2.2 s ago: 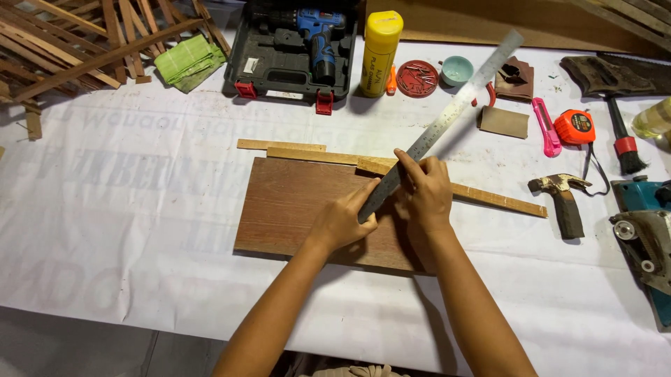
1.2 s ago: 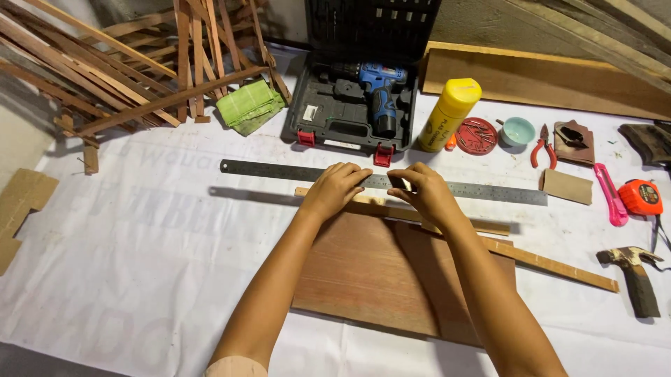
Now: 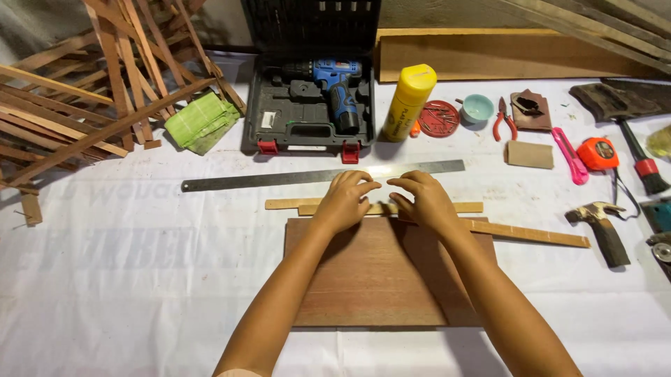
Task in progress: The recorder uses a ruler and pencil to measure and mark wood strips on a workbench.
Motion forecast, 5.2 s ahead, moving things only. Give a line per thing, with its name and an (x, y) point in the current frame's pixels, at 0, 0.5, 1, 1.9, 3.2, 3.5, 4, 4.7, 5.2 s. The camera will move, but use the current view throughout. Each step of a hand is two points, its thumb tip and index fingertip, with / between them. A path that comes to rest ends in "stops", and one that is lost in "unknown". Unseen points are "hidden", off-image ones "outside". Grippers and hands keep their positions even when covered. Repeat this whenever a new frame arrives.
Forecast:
long wood strip with white marks: (495, 229) (495, 229) (495, 229) (495, 229) (495, 229) (501, 222) (436, 224) (391, 221) (362, 203)
small white chalk piece: hidden hidden (475, 210) (475, 103) (450, 117) stops
left hand: (367, 200)/(378, 186) (447, 238)/(449, 229) (470, 227)/(471, 215) (472, 114)/(472, 108) (452, 197)/(452, 190) (431, 229)/(432, 221) (360, 232)/(361, 221) (354, 228)/(352, 217) (323, 213)/(322, 202)
right hand: (391, 196)/(389, 182) (454, 236)/(455, 221) (475, 219)/(474, 204) (476, 109)/(475, 97) (459, 201)/(453, 184) (456, 233)/(451, 218) (423, 235)/(419, 222) (401, 230)/(397, 218) (370, 212)/(368, 201)

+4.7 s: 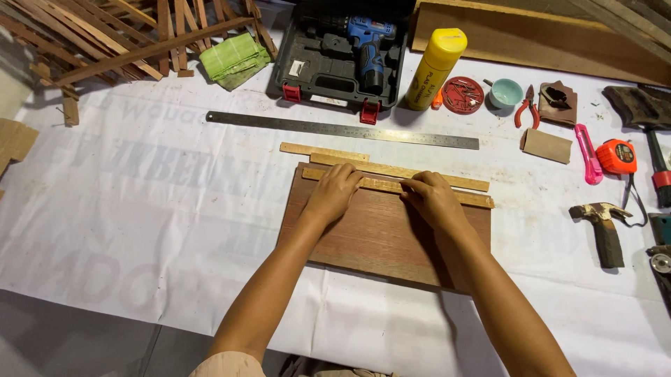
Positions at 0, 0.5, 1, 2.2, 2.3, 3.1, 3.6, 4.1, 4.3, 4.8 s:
long wood strip with white marks: (396, 187) (372, 165) (365, 151) (366, 146) stops
long plain pale wood strip: (398, 173) (398, 173) (398, 173) (398, 173) (399, 176) (407, 165) (407, 186) (408, 199) (407, 204) (407, 204)
left hand: (359, 184)/(359, 174) (333, 164)/(334, 154) (325, 144)/(328, 136) (342, 161)/(341, 154) (344, 167)/(341, 159) (352, 156)/(350, 152) (346, 185)/(353, 170) (347, 199)/(349, 180) (347, 177)/(348, 165) (352, 134)/(355, 122)
right hand: (403, 194)/(402, 182) (377, 171)/(377, 161) (366, 152)/(367, 143) (365, 159)/(362, 144) (368, 162)/(371, 149) (386, 160)/(387, 154) (392, 192)/(387, 173) (387, 206)/(386, 185) (390, 181)/(390, 167) (388, 135)/(383, 122)

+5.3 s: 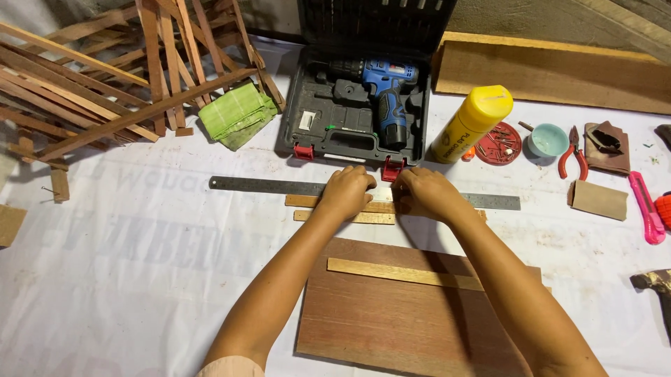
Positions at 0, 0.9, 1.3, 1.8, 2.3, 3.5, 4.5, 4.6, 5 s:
long steel ruler: (365, 193) (368, 192) (366, 194) (393, 208) (432, 283) (456, 313) (446, 310) stops
left hand: (371, 198)/(373, 187) (371, 199)/(373, 184) (369, 201)/(372, 185) (387, 204)/(385, 201) (440, 290)/(438, 274) (446, 310)/(450, 292) (429, 312)/(430, 285) stops
right hand: (403, 205)/(399, 185) (415, 197)/(412, 182) (419, 200)/(412, 185) (447, 213)/(440, 203) (486, 306)/(487, 281) (469, 319)/(469, 298) (453, 313)/(457, 308) (454, 321)/(455, 311) (448, 311)/(456, 297)

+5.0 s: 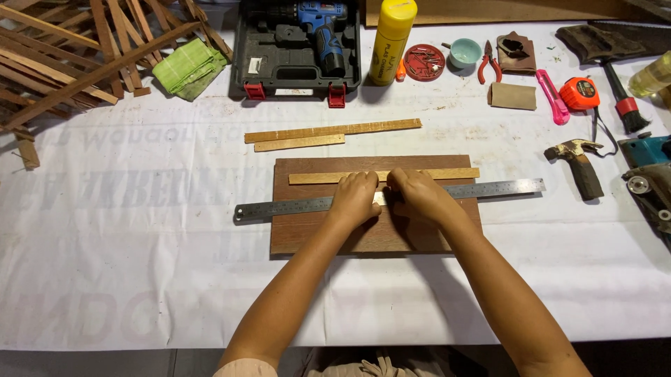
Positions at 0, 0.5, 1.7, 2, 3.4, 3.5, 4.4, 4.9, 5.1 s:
long steel ruler: (388, 198) (392, 198) (395, 201) (401, 185) (406, 197) (404, 200) (397, 201) (416, 176) (417, 172)
left hand: (375, 208)/(371, 185) (375, 209)/(373, 197) (383, 200)/(385, 192) (389, 168)/(393, 166) (392, 167)/(376, 172) (399, 184)/(383, 177) (391, 206)/(384, 192) (390, 194)/(390, 166) (389, 183)/(389, 162)
right hand: (389, 197)/(393, 183) (395, 208)/(387, 186) (409, 195)/(407, 193) (422, 175)/(415, 167) (426, 173)/(431, 177) (423, 178)/(427, 182) (404, 204)/(399, 185) (423, 178)/(420, 173) (426, 188)/(421, 165)

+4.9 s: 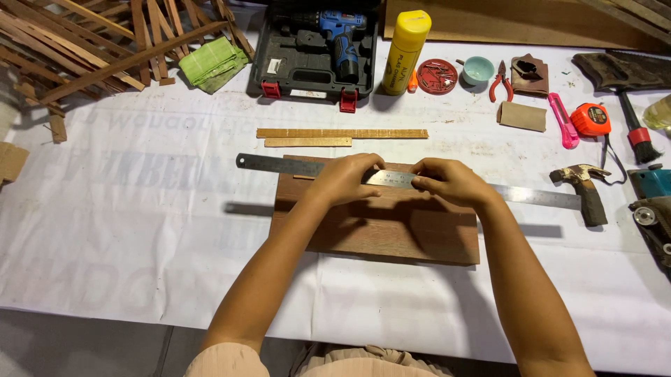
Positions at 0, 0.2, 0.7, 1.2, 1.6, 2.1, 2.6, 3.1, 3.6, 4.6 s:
long steel ruler: (407, 181) (407, 177) (408, 175) (405, 173) (403, 175) (393, 179) (391, 180) (401, 176) (399, 164) (378, 160)
left hand: (379, 196)/(382, 169) (378, 185)/(380, 164) (373, 181)/(374, 164) (366, 173)/(357, 170) (356, 163)/(350, 167) (378, 178)/(381, 171) (379, 182)/(383, 175) (389, 181)/(389, 176) (393, 169)/(390, 165) (382, 172)/(371, 146)
right hand: (414, 184)/(412, 179) (415, 194)/(413, 171) (409, 190)/(409, 169) (397, 173)/(402, 174) (389, 174)/(392, 173) (389, 177)/(390, 176) (391, 177)/(399, 167) (411, 158)/(432, 172) (403, 164)/(407, 153) (385, 160)/(385, 157)

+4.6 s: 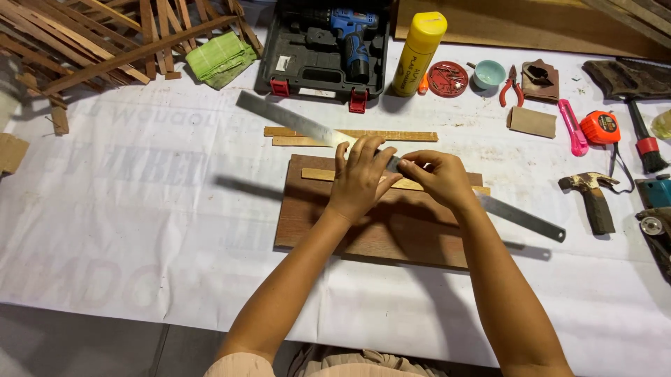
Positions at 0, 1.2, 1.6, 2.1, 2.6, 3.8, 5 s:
long steel ruler: (396, 164) (425, 198) (428, 196) (432, 196) (435, 202) (408, 196) (431, 195)
long plain pale wood strip: (396, 182) (396, 182) (396, 182) (393, 180) (389, 187) (377, 185) (381, 184)
left hand: (401, 177)/(391, 150) (415, 211)/(411, 187) (417, 209)/(416, 186) (403, 192)/(401, 175) (387, 195)/(385, 182) (280, 188)/(281, 174) (340, 177)/(338, 162)
right hand: (404, 164)/(403, 161) (426, 212)/(426, 191) (430, 206)/(429, 189) (430, 206)/(428, 188) (431, 200)/(426, 193) (314, 183)/(311, 176) (364, 182)/(365, 174)

